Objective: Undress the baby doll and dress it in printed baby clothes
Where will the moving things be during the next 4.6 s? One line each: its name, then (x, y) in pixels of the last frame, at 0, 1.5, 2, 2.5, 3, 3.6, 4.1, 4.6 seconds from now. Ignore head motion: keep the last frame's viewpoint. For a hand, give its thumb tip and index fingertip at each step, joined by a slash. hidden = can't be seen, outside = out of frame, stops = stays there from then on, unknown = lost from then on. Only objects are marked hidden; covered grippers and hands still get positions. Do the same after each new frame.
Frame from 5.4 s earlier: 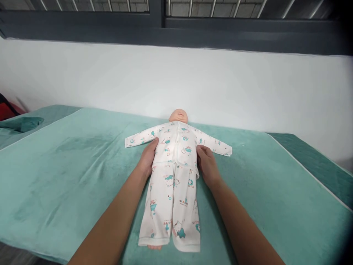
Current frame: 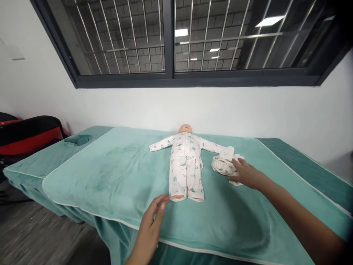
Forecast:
bundle of cream printed baby clothes: (227, 166) (218, 149) stops
left hand: (163, 202)/(166, 195) (182, 133)/(188, 131) (184, 134)/(188, 134) (184, 139)/(187, 137) stops
right hand: (228, 174)/(231, 163) (189, 132)/(188, 133) (189, 131)/(189, 133) (187, 133)/(186, 135) (187, 132)/(186, 135) (186, 138)/(185, 136) stops

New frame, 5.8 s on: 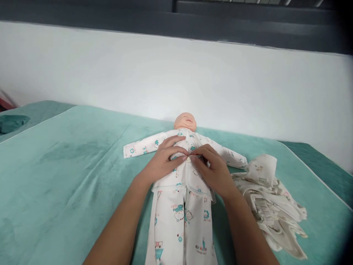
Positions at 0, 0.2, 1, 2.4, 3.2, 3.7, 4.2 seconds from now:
white baby shirt with teal print: (185, 164) (185, 164) (186, 163) (186, 162) (213, 158) (209, 145) (207, 144)
left hand: (186, 157)/(190, 157) (187, 158)/(190, 158) (189, 158)/(189, 159) (190, 154)/(182, 160) (134, 148)/(138, 146) (159, 145)/(168, 140) (163, 141)/(166, 133)
right hand: (194, 156)/(192, 157) (195, 159)/(194, 162) (196, 161)/(196, 156) (201, 152)/(196, 156) (222, 157)/(222, 155) (205, 152)/(200, 143) (205, 144)/(202, 137)

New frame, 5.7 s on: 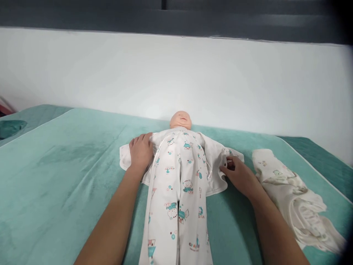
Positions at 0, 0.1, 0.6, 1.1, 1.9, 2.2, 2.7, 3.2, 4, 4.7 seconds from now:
baby doll: (179, 159) (179, 159) (179, 159) (179, 159) (179, 159) (179, 159) (179, 159) (180, 161) (193, 155) (182, 161)
white baby shirt with teal print: (213, 158) (214, 158) (209, 155) (215, 171) (215, 171) (215, 171) (211, 148) (149, 167) (157, 161) (150, 166)
left hand: (149, 142)/(152, 135) (148, 142)/(152, 135) (149, 141)/(152, 135) (150, 140)/(155, 135) (153, 139)/(156, 137) (152, 138)/(154, 137) (149, 140)/(153, 137) (148, 142)/(152, 140) (142, 145)/(143, 135) (142, 148)/(145, 139)
right hand: (222, 165)/(224, 160) (229, 167)/(228, 160) (210, 155)/(210, 142) (207, 140)/(200, 138) (208, 140)/(200, 138) (206, 139)/(201, 142) (166, 137)/(164, 133) (153, 146)/(155, 144) (172, 129)/(171, 128) (197, 136)/(191, 135)

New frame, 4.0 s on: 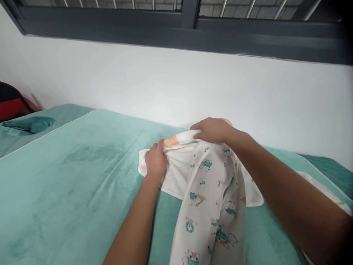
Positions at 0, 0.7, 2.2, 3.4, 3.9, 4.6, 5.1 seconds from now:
baby doll: (215, 166) (201, 170) (198, 166) (203, 172) stops
white baby shirt with teal print: (176, 168) (168, 172) (231, 178) (244, 180) stops
white baby pants with teal print: (212, 206) (212, 206) (212, 206) (204, 203) (206, 210) (206, 231) (207, 238)
left hand: (162, 150)/(162, 140) (161, 153)/(164, 144) (217, 153)/(221, 151) (196, 147)/(190, 139) (200, 154)/(194, 152) (184, 164)/(177, 173) (177, 183)/(173, 185)
right hand: (195, 137)/(192, 136) (219, 147)/(211, 144) (240, 156)/(233, 154) (219, 149)/(216, 145) (209, 155)/(213, 156) (222, 187)/(223, 186) (226, 193)/(232, 200)

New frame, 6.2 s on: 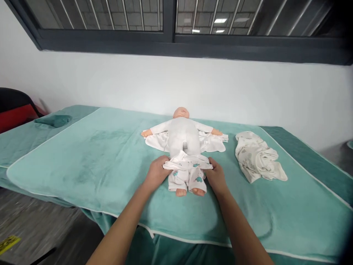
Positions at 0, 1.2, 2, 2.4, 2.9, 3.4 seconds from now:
white baby pants with teal print: (187, 172) (181, 198) (172, 212) outside (171, 208) (164, 220)
left hand: (174, 166)/(169, 167) (170, 198)/(179, 181) (152, 233)/(157, 193) unknown
right hand: (201, 166)/(205, 169) (193, 207)/(199, 208) unknown

